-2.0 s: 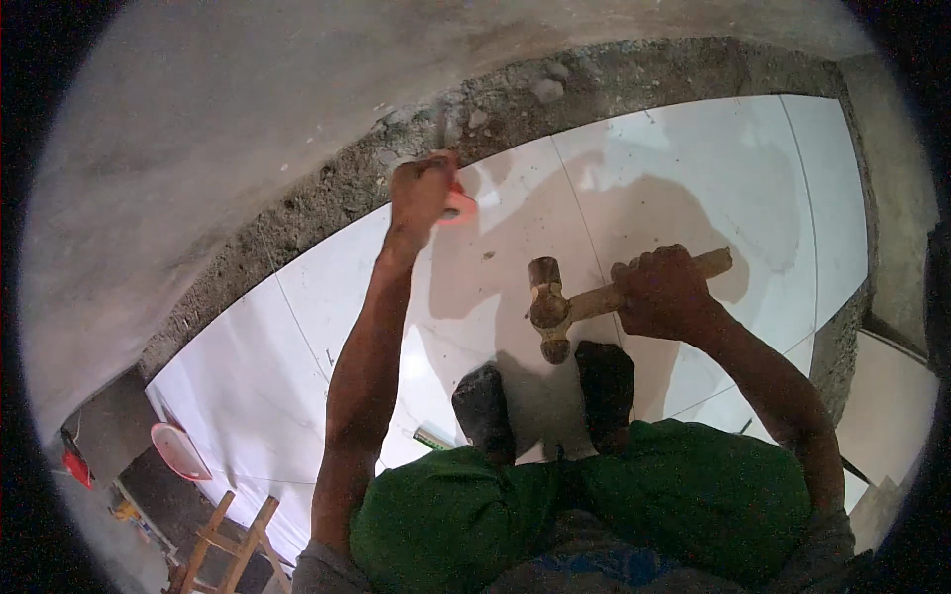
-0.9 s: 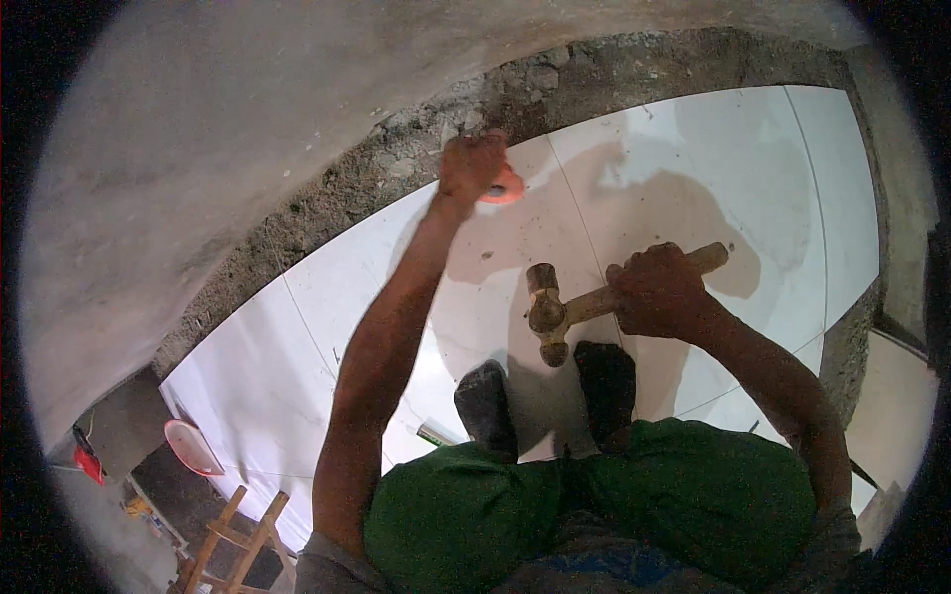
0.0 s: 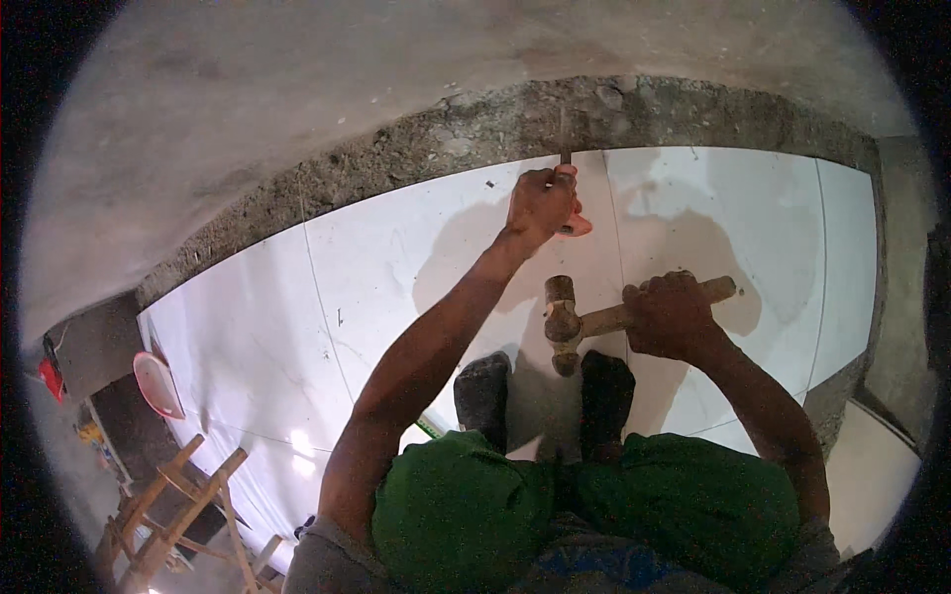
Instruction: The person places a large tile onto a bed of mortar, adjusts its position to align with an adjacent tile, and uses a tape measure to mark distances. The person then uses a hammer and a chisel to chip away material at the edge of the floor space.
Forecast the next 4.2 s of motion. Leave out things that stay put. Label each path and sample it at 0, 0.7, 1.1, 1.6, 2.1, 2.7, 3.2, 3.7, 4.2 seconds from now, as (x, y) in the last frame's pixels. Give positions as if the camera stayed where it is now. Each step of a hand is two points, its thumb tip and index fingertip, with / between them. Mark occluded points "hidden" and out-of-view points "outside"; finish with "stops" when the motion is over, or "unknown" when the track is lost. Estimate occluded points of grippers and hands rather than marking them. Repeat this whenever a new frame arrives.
chisel with orange hand guard: (568, 184) (436, 172) (435, 172) (437, 168) (437, 168) (444, 166) (441, 164) stops
wooden-handled ball-peen hammer: (605, 319) (567, 292) (511, 287) (518, 266) (487, 242) (519, 373) (515, 262) (499, 252) (493, 345)
left hand: (569, 175)/(573, 192) (423, 159)/(443, 163) (420, 156)/(440, 160) (422, 152)/(446, 156) (423, 154)/(446, 158) (425, 147)/(451, 151) (424, 147)/(448, 146) (428, 147)/(448, 145) (425, 139)/(444, 141)
right hand: (638, 330)/(642, 305) (605, 285)/(575, 253) (546, 292)/(527, 265) (548, 275)/(546, 242) (518, 269)/(513, 239) (532, 323)/(522, 309) (544, 275)/(542, 249) (531, 257)/(535, 231) (530, 322)/(513, 294)

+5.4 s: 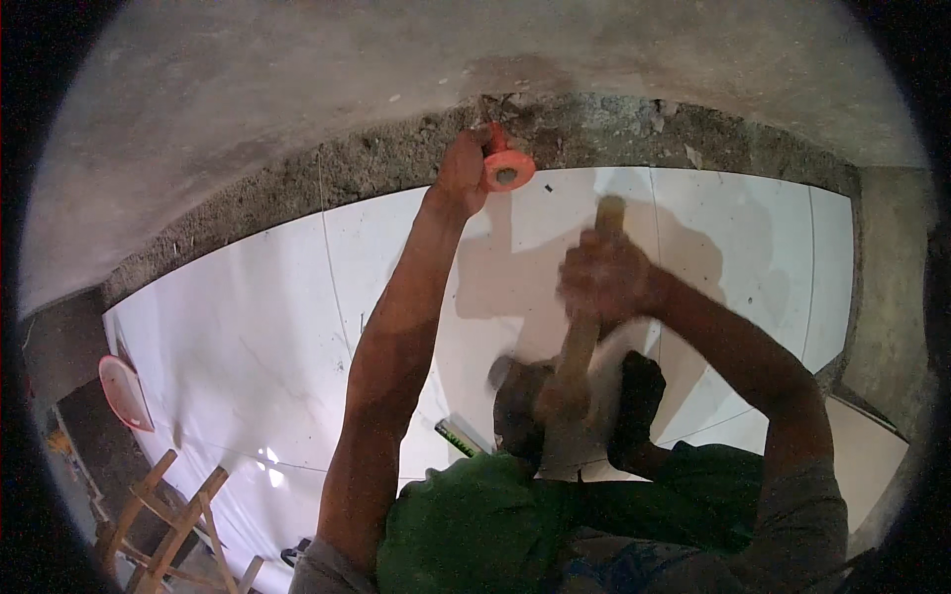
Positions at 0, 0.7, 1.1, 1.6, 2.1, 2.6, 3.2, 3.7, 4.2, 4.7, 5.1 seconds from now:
chisel with orange hand guard: (501, 151) (513, 158) (487, 183) (538, 192) (500, 175) (505, 170) (508, 161) (510, 160) (514, 150) (514, 133) (545, 176)
wooden-handled ball-peen hammer: (576, 345) (560, 335) (581, 356) (583, 368) (588, 345) (567, 355) (557, 266) (571, 345) (565, 224) (585, 251) (605, 302)
left hand: (486, 133)/(501, 138) (509, 122)/(519, 125) (500, 184)/(487, 180) (545, 177)/(535, 169) (493, 152)/(506, 157) (491, 149)/(512, 153) (491, 140)/(509, 147) (492, 138)/(510, 144) (504, 129)/(515, 137) (495, 118)/(511, 112) (554, 163)/(551, 173)
right hand: (585, 309)/(573, 281) (578, 350)/(582, 322) (608, 371)/(611, 349) (614, 390)/(615, 359) (618, 361)/(623, 332) (597, 321)/(591, 297) (592, 282)/(589, 259) (597, 319)/(581, 296) (597, 250)/(600, 229) (617, 253)/(614, 233) (632, 310)/(633, 287)

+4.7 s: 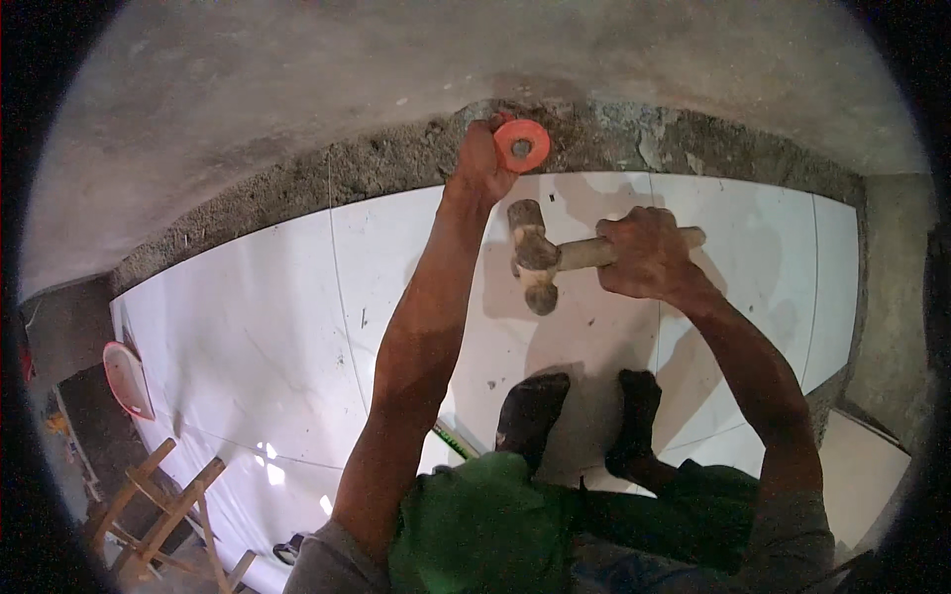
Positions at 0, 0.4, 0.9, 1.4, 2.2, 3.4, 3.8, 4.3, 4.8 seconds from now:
chisel with orange hand guard: (516, 138) (546, 181) (460, 178) (461, 174) (468, 166) (470, 160) (471, 155) stops
wooden-handled ball-peen hammer: (582, 254) (602, 305) (597, 330) (530, 382) (540, 370) (551, 302) (553, 290) (542, 213) (536, 310)
left hand: (498, 123)/(513, 118) (555, 168)/(552, 178) (449, 161)/(464, 163) (449, 156)/(463, 159) (451, 148)/(464, 149) (453, 140)/(465, 140) (453, 140)/(464, 136) (456, 138)/(470, 135) (456, 134)/(472, 130)
right hand: (614, 256)/(611, 237) (628, 314)/(631, 291) (623, 330)/(625, 308) (549, 351)/(546, 337) (563, 334)/(545, 317) (550, 279)/(540, 257) (557, 266)/(545, 237) (574, 224)/(577, 204) (569, 250)/(566, 234)

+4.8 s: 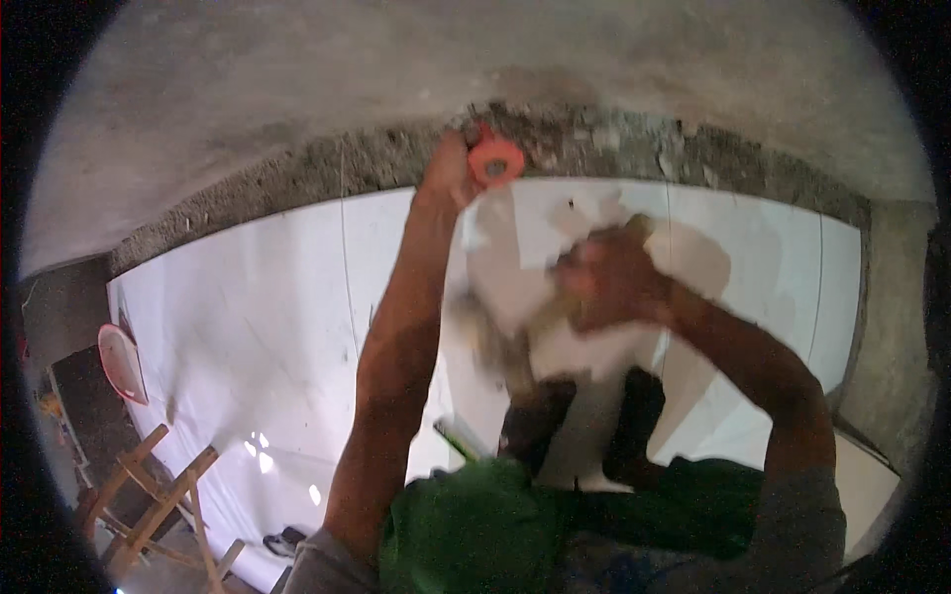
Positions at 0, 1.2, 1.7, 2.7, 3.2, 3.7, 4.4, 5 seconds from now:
chisel with orange hand guard: (490, 147) (489, 186) (542, 198) (543, 187) (475, 183) (453, 177) (460, 172) (463, 167)
wooden-handled ball-peen hammer: (550, 316) (590, 346) (593, 355) (601, 359) (581, 351) (530, 343) (538, 307) (521, 237)
left hand: (477, 130)/(494, 128) (503, 181)/(499, 186) (537, 198)/(529, 200) (542, 180)/(537, 176) (469, 165)/(480, 169) (440, 157)/(460, 160) (448, 148)/(463, 148) (450, 146)/(465, 153)
right hand: (586, 258)/(585, 242) (607, 364)/(615, 342) (615, 377)/(621, 347) (623, 378)/(631, 354) (617, 372)/(621, 343) (567, 326)/(565, 313) (553, 293)/(546, 277) (563, 257)/(561, 226)

